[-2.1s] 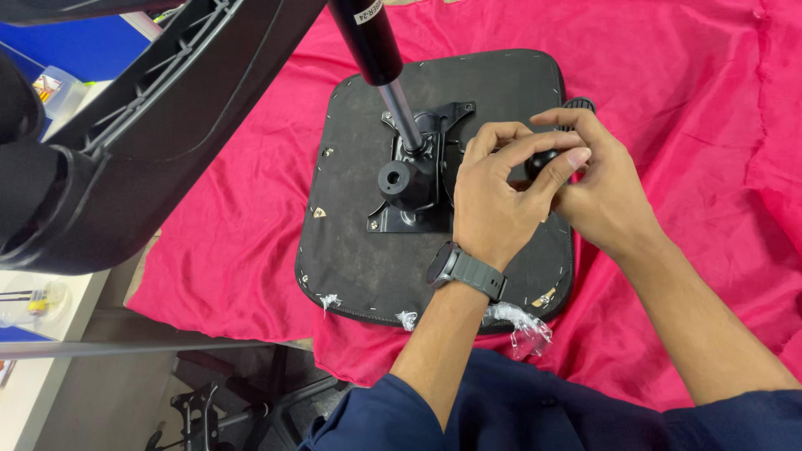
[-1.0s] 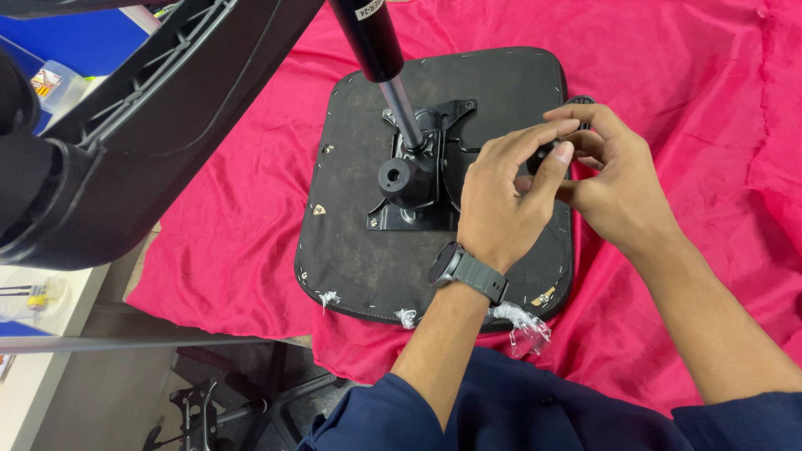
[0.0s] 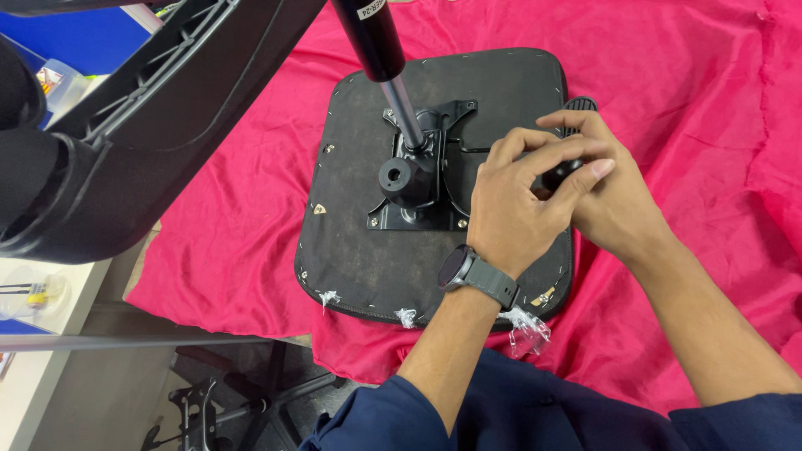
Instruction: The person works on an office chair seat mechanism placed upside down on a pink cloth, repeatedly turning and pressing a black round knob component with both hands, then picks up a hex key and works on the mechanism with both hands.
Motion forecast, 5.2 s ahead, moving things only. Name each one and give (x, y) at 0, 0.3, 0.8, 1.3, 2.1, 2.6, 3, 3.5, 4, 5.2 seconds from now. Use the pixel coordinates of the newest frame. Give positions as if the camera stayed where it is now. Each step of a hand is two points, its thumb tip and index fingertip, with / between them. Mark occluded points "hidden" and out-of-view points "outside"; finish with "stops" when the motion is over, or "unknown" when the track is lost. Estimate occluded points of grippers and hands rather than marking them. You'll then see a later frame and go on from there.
black round knob component: (561, 173) (548, 161) (550, 161) (546, 164) (562, 170) (564, 168) (563, 154) (556, 166) (554, 160) (543, 162)
left hand: (605, 171)/(597, 152) (568, 156)/(573, 137) (582, 159)/(572, 133) (584, 158)/(570, 132) (597, 170)/(593, 150) (606, 172)/(596, 148) (587, 158)/(586, 129) (596, 169)/(586, 136) (593, 155)/(574, 138) (569, 156)/(570, 137)
right hand: (542, 174)/(547, 125) (559, 186)/(556, 113) (548, 194)/(541, 118) (546, 182)/(548, 142) (540, 182)/(546, 142) (542, 184)/(557, 146) (564, 193)/(555, 131) (555, 188)/(552, 144) (559, 188)/(564, 146) (540, 190)/(544, 136)

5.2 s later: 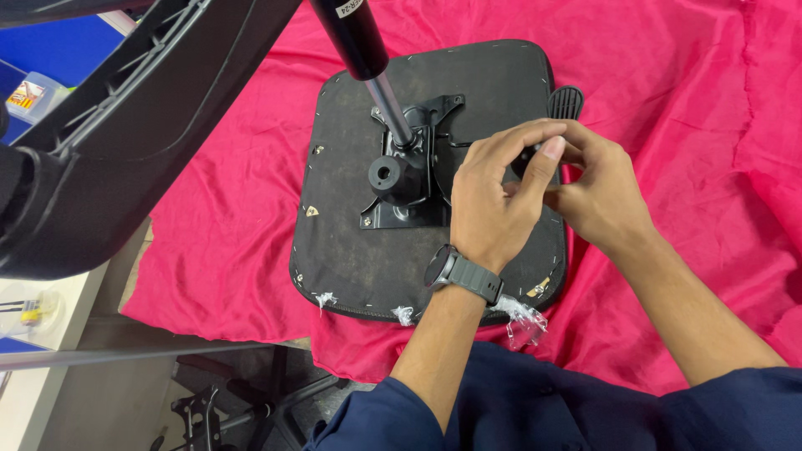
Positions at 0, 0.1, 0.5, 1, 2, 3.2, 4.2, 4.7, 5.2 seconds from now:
black round knob component: (529, 159) (528, 163) (540, 153) (562, 159) (540, 154) (543, 160) (542, 157) (539, 155) (532, 165)
left hand: (554, 152)/(554, 134) (567, 147)/(558, 139) (563, 148)/(560, 120) (598, 175)/(565, 139) (568, 160)/(552, 123) (585, 174)/(544, 127) (570, 161)/(545, 133) stops
right hand: (528, 187)/(529, 133) (533, 178)/(533, 137) (532, 188)/(521, 127) (528, 176)/(539, 127) (528, 191)/(541, 107) (532, 182)/(538, 123) (534, 186)/(536, 119) (538, 197)/(535, 124) (531, 192)/(535, 139)

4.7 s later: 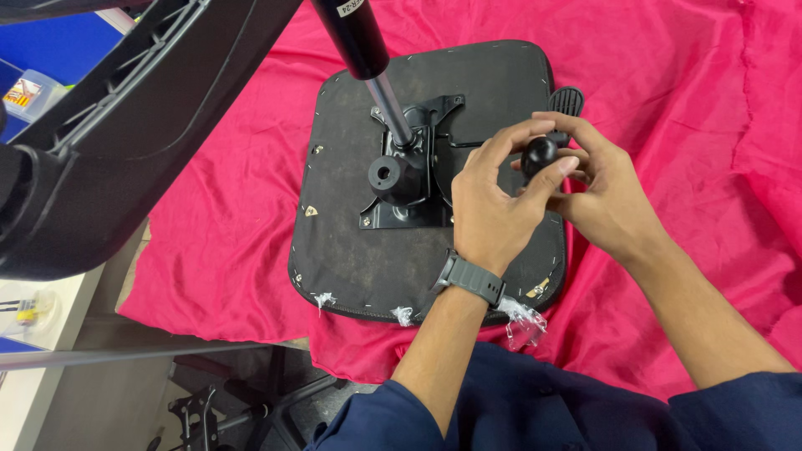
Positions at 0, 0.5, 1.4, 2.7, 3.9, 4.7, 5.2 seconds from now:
black round knob component: (540, 155) (533, 165) (532, 166) (540, 175) (546, 163) (530, 169) (538, 172)
left hand: (568, 162)/(547, 123) (573, 164)/(554, 135) (567, 152)/(562, 141) (576, 156)/(570, 148) (573, 159)/(560, 133) (565, 156)/(558, 147) (576, 162)/(564, 146)
right hand: (538, 197)/(536, 123) (532, 192)/(535, 139) (531, 189)/(531, 133) (537, 183)/(532, 152) (534, 183)/(543, 143) (538, 183)/(533, 133) (534, 188)/(527, 133)

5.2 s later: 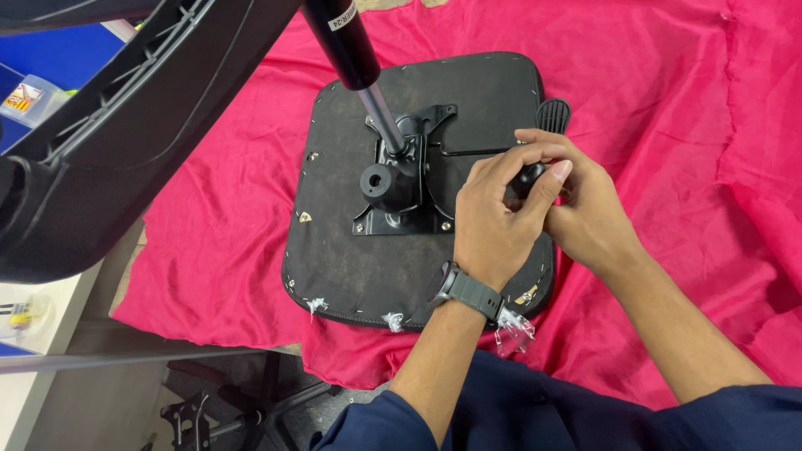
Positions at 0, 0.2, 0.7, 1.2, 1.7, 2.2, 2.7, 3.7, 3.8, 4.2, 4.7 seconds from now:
black round knob component: (529, 179) (530, 178) (539, 182) (529, 169) (522, 148) (531, 149) (518, 159) (529, 163) (531, 166) (528, 166) (527, 173)
left hand: (565, 170)/(554, 154) (565, 171)/(552, 155) (578, 174)/(571, 158) (560, 160)/(544, 142) (545, 145)/(528, 116) (543, 148)/(548, 122) (546, 141)/(540, 134) (549, 163)/(546, 138) (547, 162)/(557, 137) (539, 165)/(553, 145) (552, 165)/(555, 153)
right hand: (525, 195)/(519, 140) (522, 195)/(519, 147) (525, 188)/(524, 155) (526, 186)/(517, 155) (524, 178)/(519, 167) (529, 182)/(522, 146) (524, 185)/(525, 166) (523, 191)/(525, 157) (528, 191)/(526, 153) stops

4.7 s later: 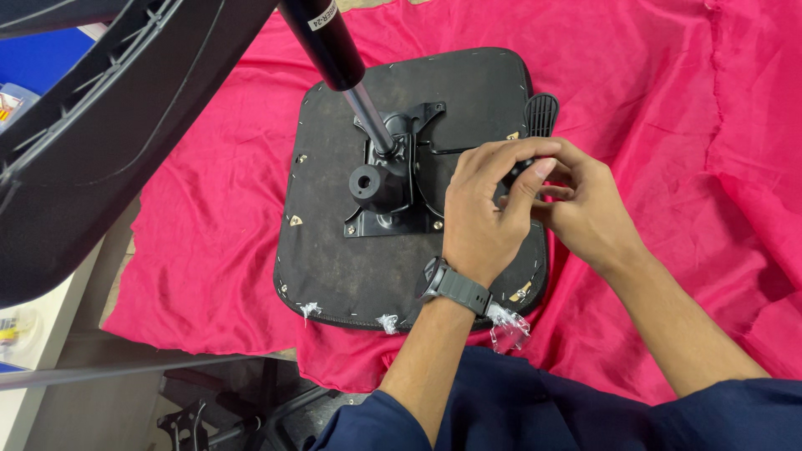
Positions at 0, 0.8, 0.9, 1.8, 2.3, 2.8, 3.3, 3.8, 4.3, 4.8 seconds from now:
black round knob component: (521, 172) (531, 178) (525, 169) (538, 175) (527, 180) (518, 181) (498, 171) (527, 171) stops
left hand: (546, 163)/(548, 151) (566, 180)/(550, 152) (555, 169)/(543, 146) (559, 168)/(568, 157) (560, 167)/(561, 159) (555, 166)/(549, 169) (525, 160)/(497, 146) (548, 169)/(522, 154) (543, 171)/(538, 143) (547, 170)/(529, 144)
right hand: (528, 189)/(520, 153) (527, 194)/(513, 145) (525, 198)/(515, 132) (538, 195)/(531, 120) (532, 200)/(521, 118) (521, 186)/(512, 129) (513, 208)/(515, 126) (523, 199)/(529, 126) (520, 196)/(523, 133) (530, 204)/(519, 125)

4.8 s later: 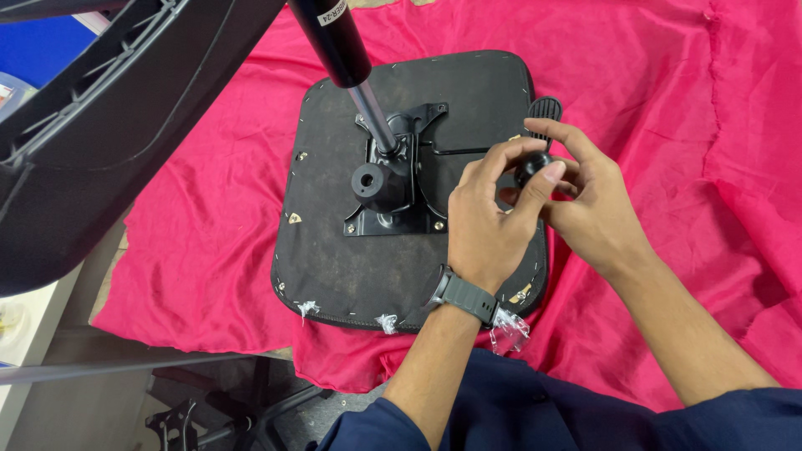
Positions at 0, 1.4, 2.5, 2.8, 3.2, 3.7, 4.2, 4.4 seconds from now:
black round knob component: (533, 170) (536, 171) (531, 174) (533, 173) (530, 171) (526, 167) (515, 157) (515, 158)
left hand: (556, 170)/(538, 145) (553, 168)/(531, 141) (561, 174)/(547, 149) (563, 174)/(550, 145) (558, 169)/(543, 143) (553, 167)/(537, 135) (525, 163)/(523, 133) (525, 166)/(521, 132)
right hand: (535, 205)/(528, 125) (527, 199)/(537, 128) (536, 200)/(529, 128) (536, 197)/(530, 124) (541, 196)/(529, 123) (531, 195)/(534, 126) (529, 183)/(536, 114) (526, 190)/(529, 119)

